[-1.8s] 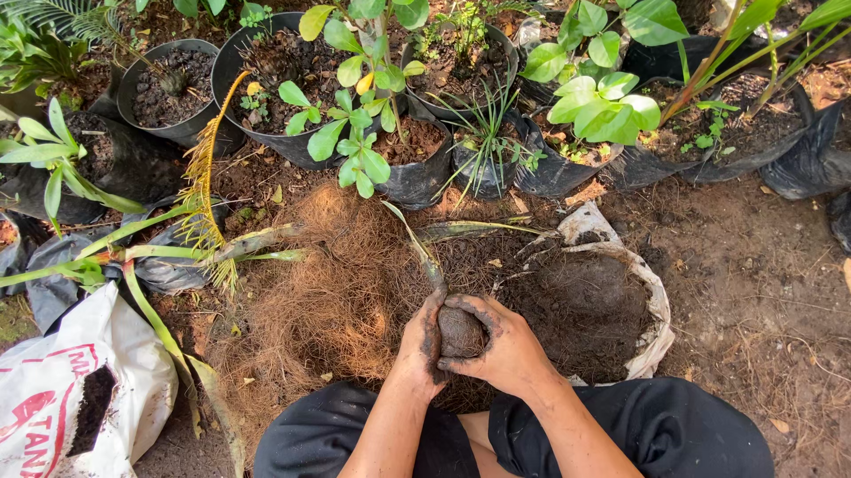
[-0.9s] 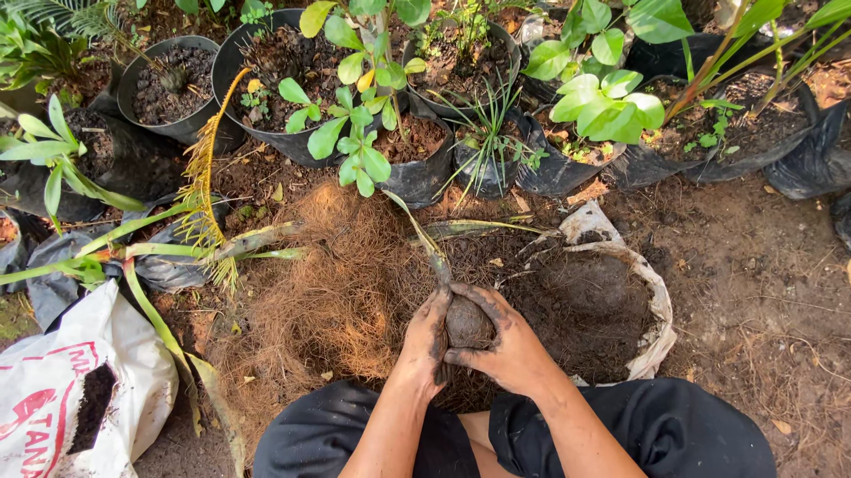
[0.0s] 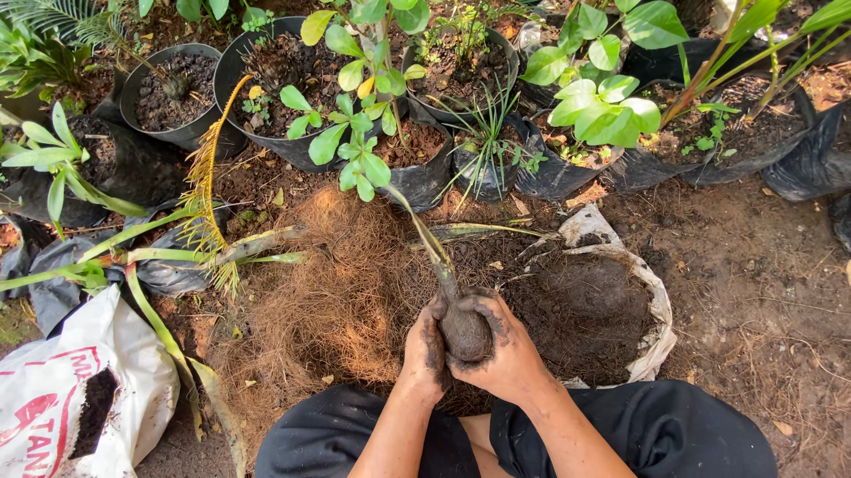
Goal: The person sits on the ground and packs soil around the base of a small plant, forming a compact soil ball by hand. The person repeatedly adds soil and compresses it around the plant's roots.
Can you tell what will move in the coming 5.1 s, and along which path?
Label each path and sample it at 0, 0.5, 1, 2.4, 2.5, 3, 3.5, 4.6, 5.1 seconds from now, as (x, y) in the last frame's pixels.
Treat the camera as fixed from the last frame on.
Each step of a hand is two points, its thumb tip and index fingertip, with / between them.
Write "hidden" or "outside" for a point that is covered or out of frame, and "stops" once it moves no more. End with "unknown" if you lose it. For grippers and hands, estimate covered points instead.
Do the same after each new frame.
snake plant with soil ball: (464, 328) (473, 310) (447, 315) (470, 325) (468, 330) (481, 341) (478, 315) (456, 318) (472, 318)
left hand: (440, 304)/(458, 290) (454, 299)/(442, 269) (426, 289)/(445, 281) (401, 300)/(423, 280) (416, 301)/(445, 290) (475, 317)/(482, 319) (438, 300)/(463, 287) (439, 292)/(442, 287) (470, 306)/(449, 270)
right hand: (447, 364)/(462, 306) (455, 340)/(480, 283) (458, 348)/(467, 298) (483, 314)/(471, 301) (496, 312)/(476, 303) (489, 362)/(494, 326) (485, 303)/(481, 292) (528, 334)/(528, 289) (562, 303)/(560, 289)

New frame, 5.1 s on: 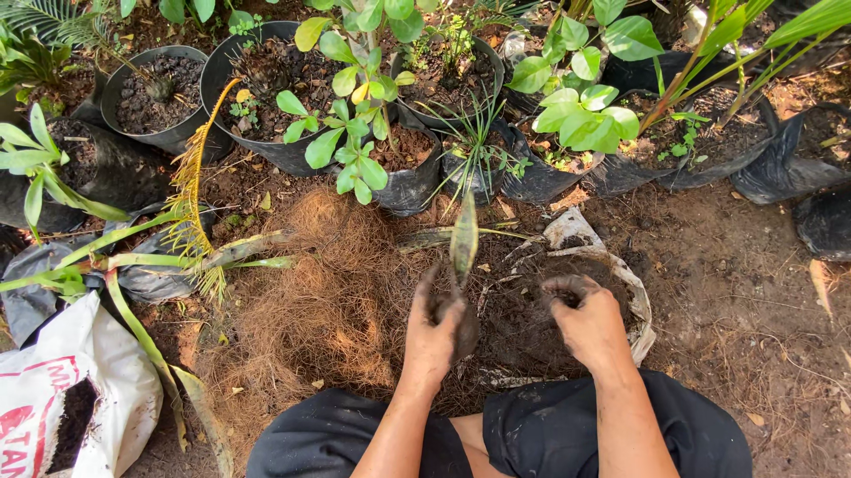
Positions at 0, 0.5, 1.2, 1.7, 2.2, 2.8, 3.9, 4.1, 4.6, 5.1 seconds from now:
snake plant with soil ball: (463, 319) (508, 325) (463, 298) (463, 312) (448, 315) (467, 302) (468, 328) (466, 317) (476, 328) (471, 343)
left hand: (460, 307)/(439, 272) (527, 355)/(497, 317) (486, 306)/(480, 304) (447, 301)/(444, 282) (433, 287)/(429, 268) (447, 310)/(417, 278) (464, 304)/(464, 296) (466, 303)/(468, 296) (450, 301)/(446, 282) (451, 308)/(473, 309)
right hand: (549, 302)/(547, 289) (507, 323)/(504, 311) (527, 286)/(514, 279) (531, 291)/(539, 267) (472, 342)/(456, 327) (465, 311)/(483, 280) (494, 305)/(514, 280) (479, 314)/(476, 286) (508, 305)/(484, 298) (497, 307)/(475, 272)

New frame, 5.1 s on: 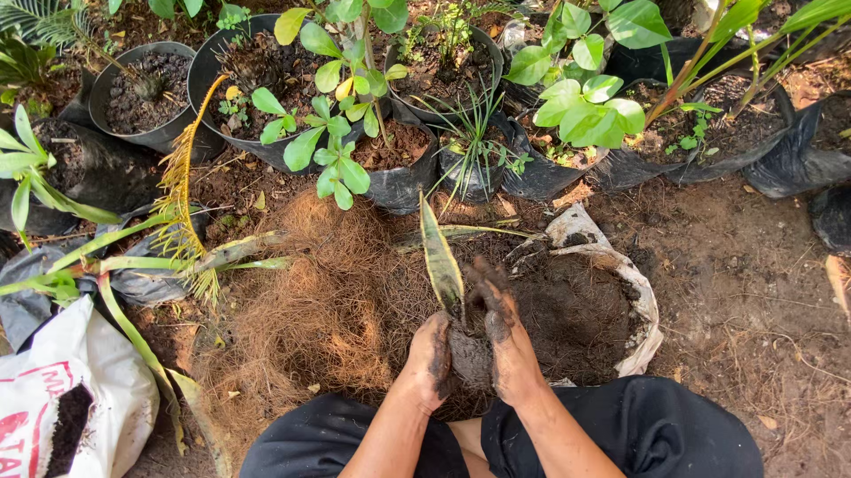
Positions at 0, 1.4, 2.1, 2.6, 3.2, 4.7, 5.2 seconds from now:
snake plant with soil ball: (469, 348) (476, 325) (478, 337) (453, 338) (465, 339) (455, 342) (479, 321)
left hand: (450, 311)/(472, 313) (479, 337)/(444, 278) (489, 323)/(485, 306) (449, 311)/(451, 304) (439, 297)/(461, 299) (453, 314)/(455, 309) (444, 300)/(460, 285)
right hand: (495, 313)/(474, 275) (497, 310)/(484, 299) (517, 328)/(498, 281) (448, 350)/(453, 305) (520, 323)/(490, 288) (461, 347)/(456, 322) (507, 302)/(500, 300)

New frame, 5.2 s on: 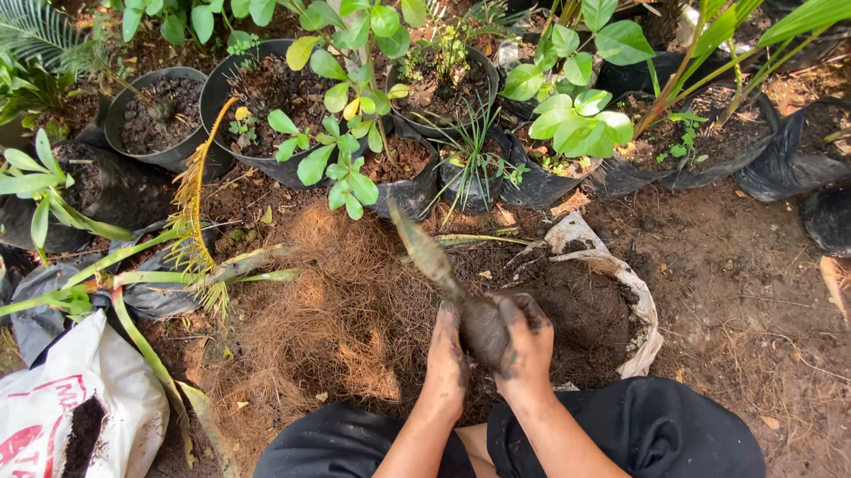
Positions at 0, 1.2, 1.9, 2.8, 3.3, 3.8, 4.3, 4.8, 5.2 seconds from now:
snake plant with soil ball: (481, 325) (475, 326) (471, 332) (473, 344) (464, 340) (468, 336) (462, 345) (486, 337) (473, 345)
left hand: (447, 306)/(463, 291) (446, 299)/(458, 284) (449, 311)/(465, 305) (462, 318)/(475, 302) (456, 319)/(461, 309) (433, 297)/(452, 278) (453, 318)/(455, 312) (458, 316)/(470, 298) (452, 315)/(467, 288)
right hand: (508, 306)/(501, 304) (478, 328)/(477, 296) (492, 329)/(490, 303) (496, 318)/(491, 314) (466, 339)/(469, 313) (492, 326)/(481, 315) (467, 351)/(465, 320) (476, 333)/(483, 316) (486, 318)/(474, 314)

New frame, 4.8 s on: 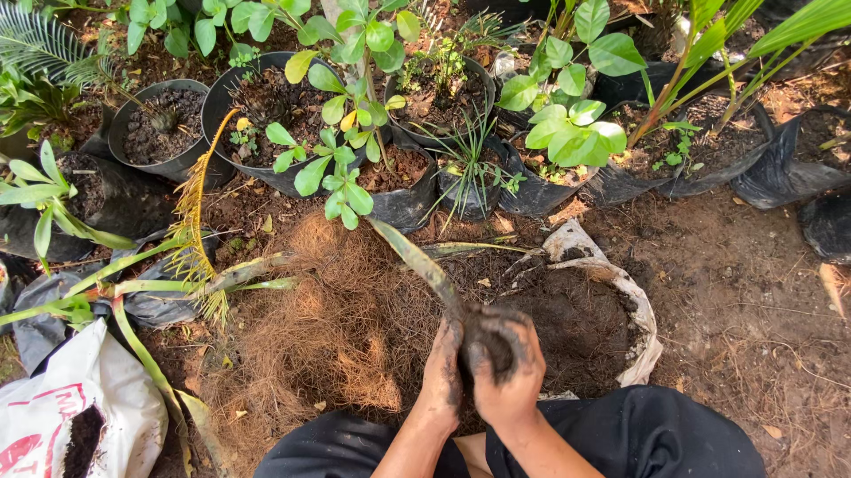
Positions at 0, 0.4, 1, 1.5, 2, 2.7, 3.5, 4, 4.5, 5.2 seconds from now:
snake plant with soil ball: (484, 345) (471, 353) (467, 356) (483, 337) (461, 357) (457, 343) (465, 335) (458, 343) (471, 345) (463, 355)
left hand: (456, 324)/(468, 306) (450, 323)/(465, 296) (459, 331)/(468, 326) (461, 322)/(461, 296) (447, 327)/(454, 323) (454, 330)/(448, 312) (449, 320)/(453, 296) (444, 321)/(447, 316) (458, 321)/(459, 302) (459, 336)/(462, 333)
right hand: (474, 342)/(480, 324) (484, 326)/(471, 322) (466, 357)/(469, 351) (534, 312)/(502, 307) (474, 352)/(467, 329) (479, 333)/(480, 313) (488, 320)/(469, 308) (469, 337)/(465, 311) (488, 327)/(475, 321) (462, 364)/(466, 351)

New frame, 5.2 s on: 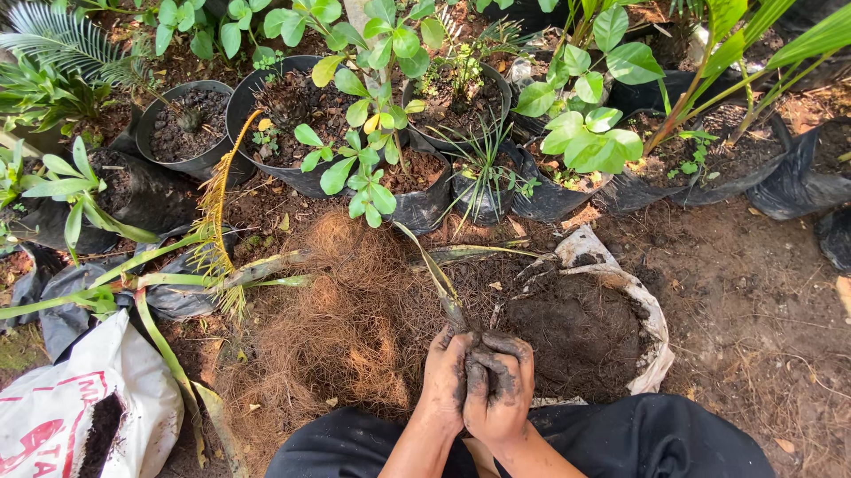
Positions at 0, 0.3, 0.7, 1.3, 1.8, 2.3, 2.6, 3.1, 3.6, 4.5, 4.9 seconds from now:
snake plant with soil ball: (475, 356) (491, 344) (468, 344) (477, 347) (473, 346) (480, 339) (472, 349) (482, 356) (495, 346) (481, 334) (486, 349)
left hand: (470, 338)/(473, 334) (476, 333)/(463, 315) (455, 317)/(470, 309) (463, 325)/(472, 314) (466, 321)/(469, 314) (456, 316)/(468, 304) (464, 327)/(476, 309) (477, 337)/(483, 334) (477, 326)/(478, 307) (449, 323)/(470, 309) (483, 337)/(480, 313)
right hand: (473, 365)/(478, 351) (517, 329)/(507, 324) (482, 345)/(490, 319) (497, 333)/(489, 328) (495, 327)/(498, 314) (505, 324)/(489, 315) (494, 331)/(487, 320) (487, 353)/(487, 346) (544, 314)/(517, 317) (473, 335)/(490, 307) (509, 329)/(496, 320)

